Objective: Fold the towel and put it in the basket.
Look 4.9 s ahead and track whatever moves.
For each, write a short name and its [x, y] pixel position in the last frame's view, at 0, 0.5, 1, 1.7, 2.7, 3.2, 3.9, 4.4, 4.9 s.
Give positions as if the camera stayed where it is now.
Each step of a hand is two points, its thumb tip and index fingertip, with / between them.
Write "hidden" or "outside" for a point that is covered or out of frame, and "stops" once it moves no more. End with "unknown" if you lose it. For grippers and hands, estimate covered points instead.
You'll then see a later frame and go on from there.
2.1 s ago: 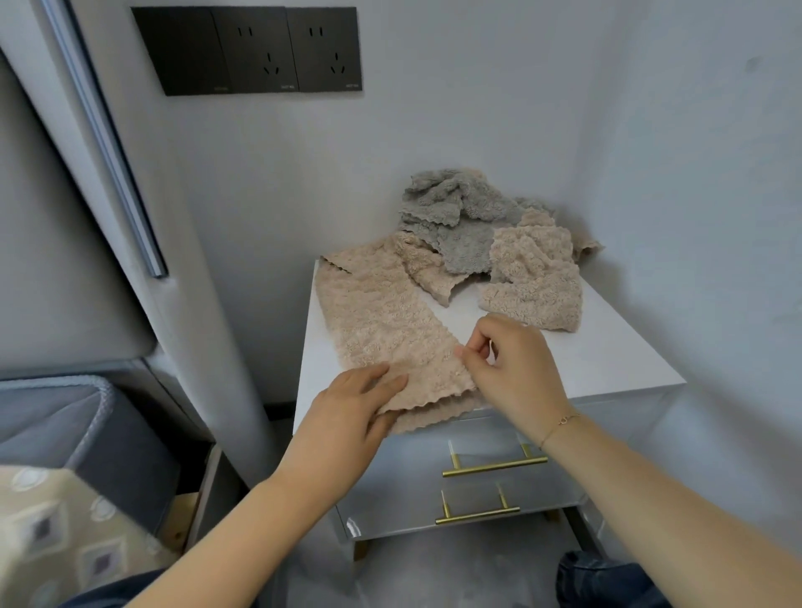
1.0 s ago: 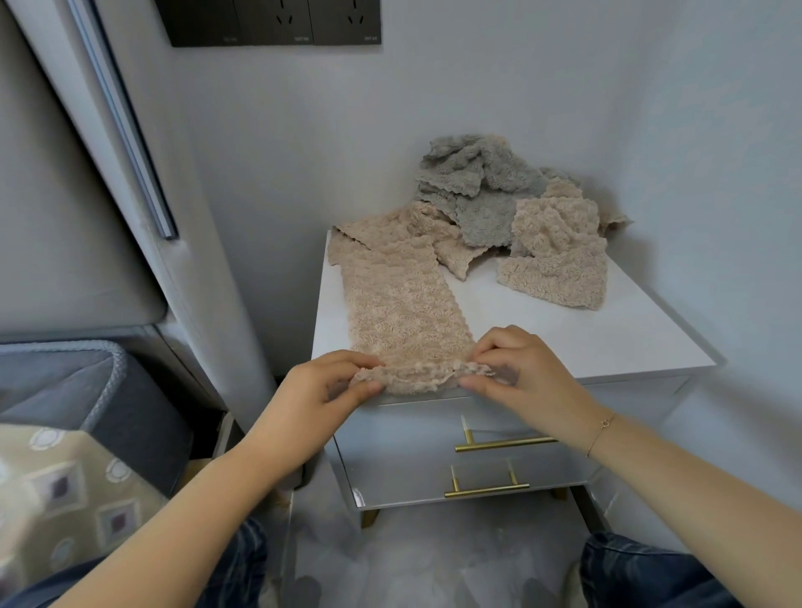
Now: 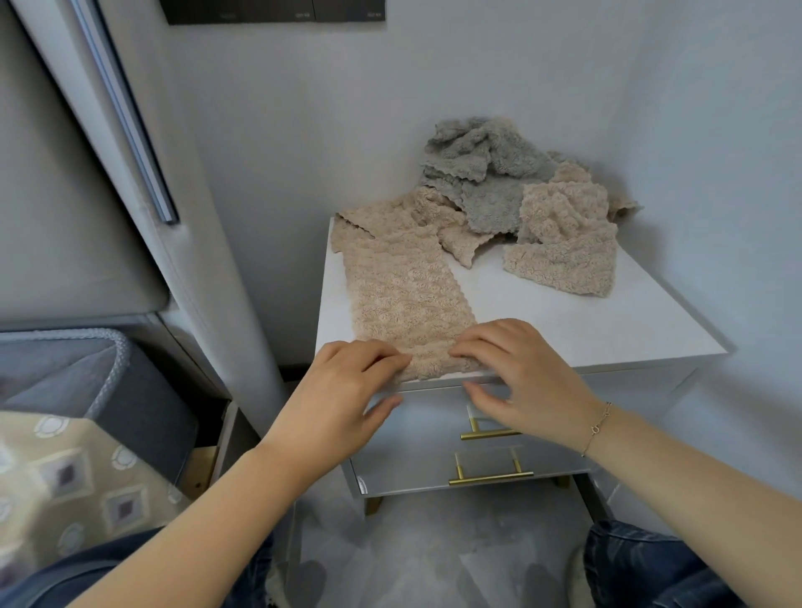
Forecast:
beige textured towel: [405, 307] [408, 323] [408, 318] [408, 317] [412, 327] [409, 323] [417, 334] [418, 344] [413, 336]
left hand: [399, 393]/[407, 365] [401, 386]/[403, 373] [391, 347]/[376, 361] [389, 361]/[396, 350] [385, 349]/[377, 348] [381, 334]/[362, 327] [384, 395]/[388, 357] [390, 388]/[390, 363] [374, 335]/[349, 356]
right hand: [466, 378]/[451, 354] [459, 376]/[453, 368] [446, 337]/[471, 355] [462, 351]/[445, 344] [459, 348]/[514, 351] [456, 332]/[497, 340] [463, 381]/[459, 342] [465, 374]/[460, 356] [450, 325]/[471, 335]

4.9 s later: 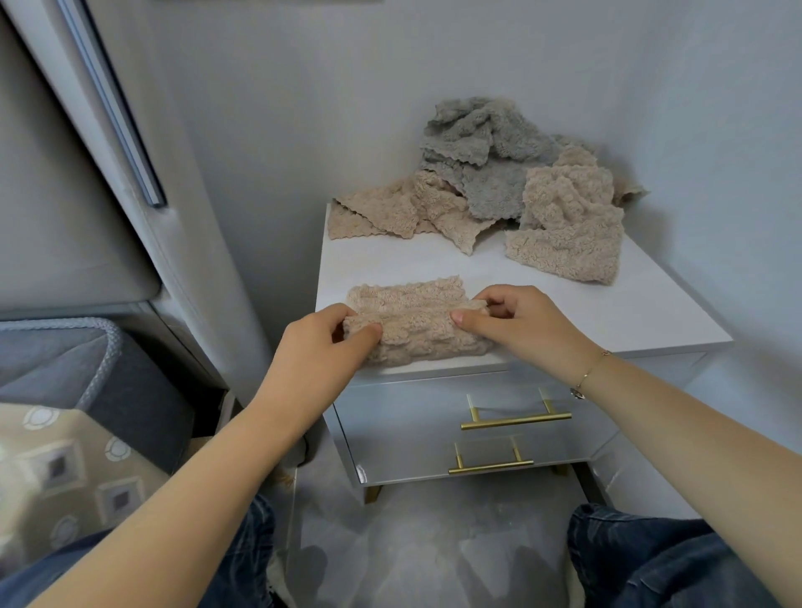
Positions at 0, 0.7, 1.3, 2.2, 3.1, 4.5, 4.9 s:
beige textured towel: [414, 323] [416, 322] [418, 347] [419, 321] [501, 302] outside outside
left hand: [374, 323]/[348, 344] [400, 371]/[391, 326] [384, 369]/[390, 333] [402, 328]/[382, 314] [476, 311]/[482, 321] outside outside
right hand: [452, 313]/[473, 323] [447, 366]/[442, 307] [459, 366]/[457, 349] [444, 298]/[463, 303] [540, 281]/[536, 258] outside outside

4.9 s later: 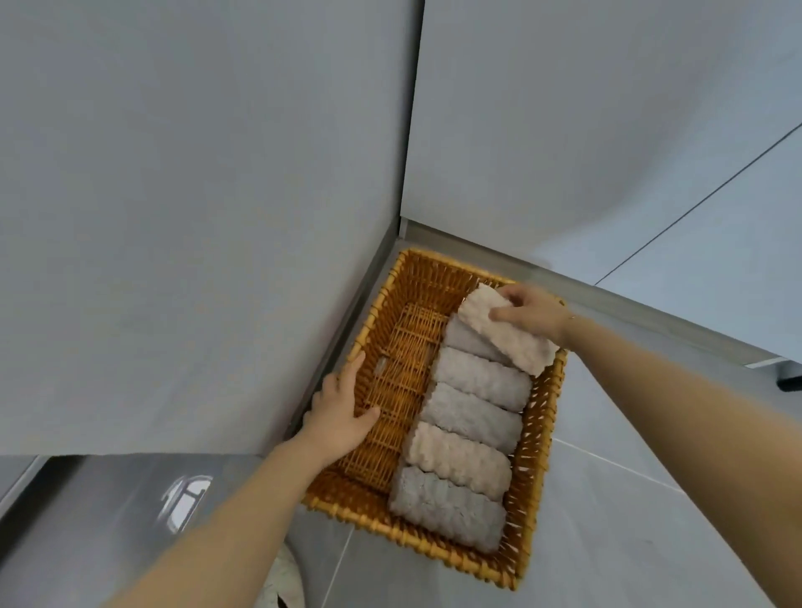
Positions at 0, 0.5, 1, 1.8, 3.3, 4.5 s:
beige textured towel: [506, 328] [481, 336] [477, 343] [474, 340] [472, 340] [482, 347]
left hand: [383, 404]/[362, 349] [378, 414]/[365, 347] [371, 419]/[365, 350] [373, 415]/[362, 350] [376, 411]/[363, 350] [366, 431]/[366, 388]
right hand: [487, 312]/[490, 309] [479, 318]/[476, 317] [471, 327]/[476, 330] [484, 304]/[486, 302] [468, 325]/[471, 334] [453, 379]/[446, 370]

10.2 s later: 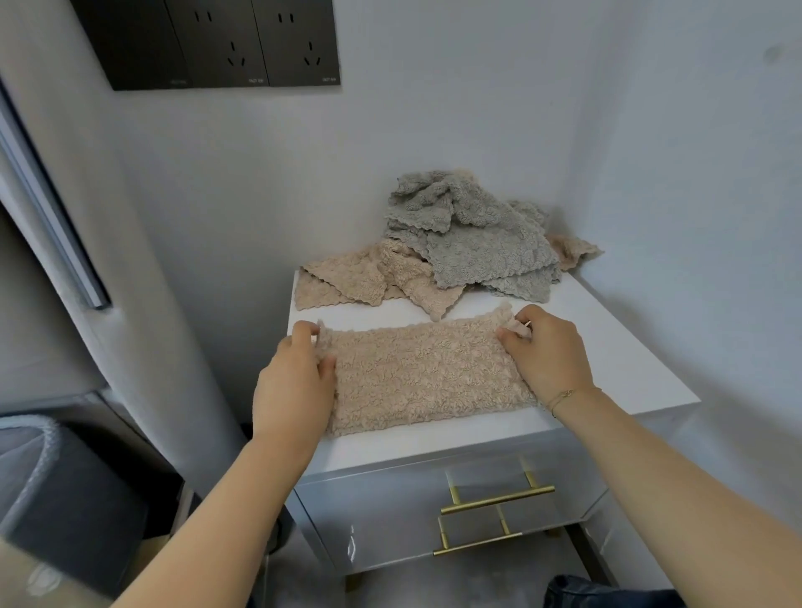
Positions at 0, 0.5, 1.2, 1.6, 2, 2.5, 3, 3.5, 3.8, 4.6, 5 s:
beige textured towel: [422, 374] [433, 374] [417, 366] [375, 355] [379, 356] [401, 373] [412, 372] stops
left hand: [326, 349]/[312, 328] [371, 376]/[368, 342] [375, 359]/[366, 361] [320, 361]/[304, 336] [322, 498]/[339, 418] [362, 469]/[354, 472] [375, 421]/[367, 421] [373, 446]/[390, 433] [383, 471]/[391, 438] [380, 398]/[360, 411] [381, 412]/[394, 404]
right hand: [500, 326]/[512, 329] [490, 338]/[502, 322] [445, 245]/[437, 232] [395, 330]/[379, 315] [407, 487]/[393, 441] [466, 444]/[457, 434] [472, 420]/[469, 413] [470, 446]/[451, 424] [463, 446]/[451, 421] [454, 405]/[513, 436] [456, 409]/[450, 398]

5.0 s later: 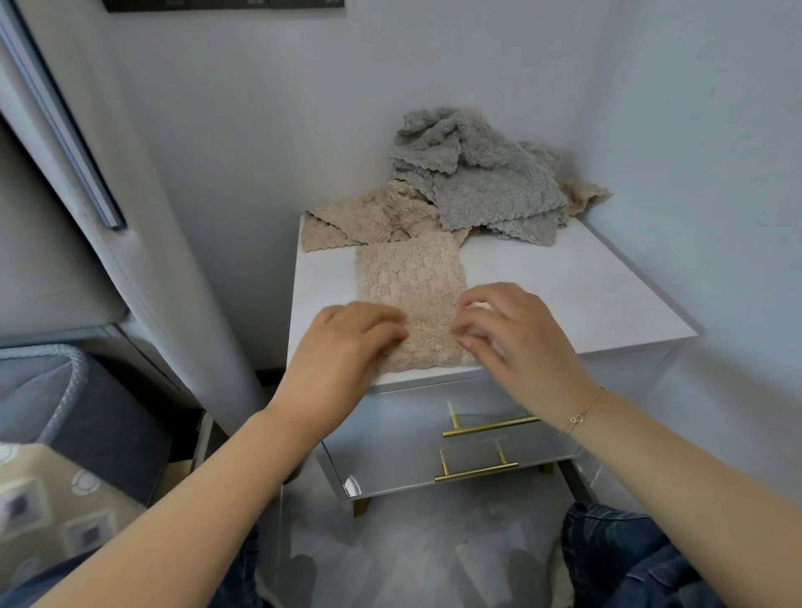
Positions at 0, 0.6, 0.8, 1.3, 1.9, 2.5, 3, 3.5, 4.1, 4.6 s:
beige textured towel: [415, 303] [420, 323] [417, 322] [416, 316] [417, 325] [418, 332] [417, 327] [422, 333] [416, 353] [412, 337]
left hand: [388, 338]/[401, 333] [391, 379]/[397, 356] [399, 371]/[388, 359] [383, 315]/[366, 326] [395, 395]/[395, 338] [392, 348]/[354, 365] [385, 313]/[358, 308] [406, 392]/[409, 319] [397, 376]/[386, 353] [395, 332]/[374, 334]
right hand: [460, 337]/[455, 327] [471, 374]/[463, 352] [461, 369]/[457, 346] [454, 325]/[473, 319] [455, 375]/[442, 328] [461, 338]/[504, 358] [457, 309]/[481, 308] [461, 372]/[447, 314] [452, 356]/[468, 359] [443, 307]/[464, 315]

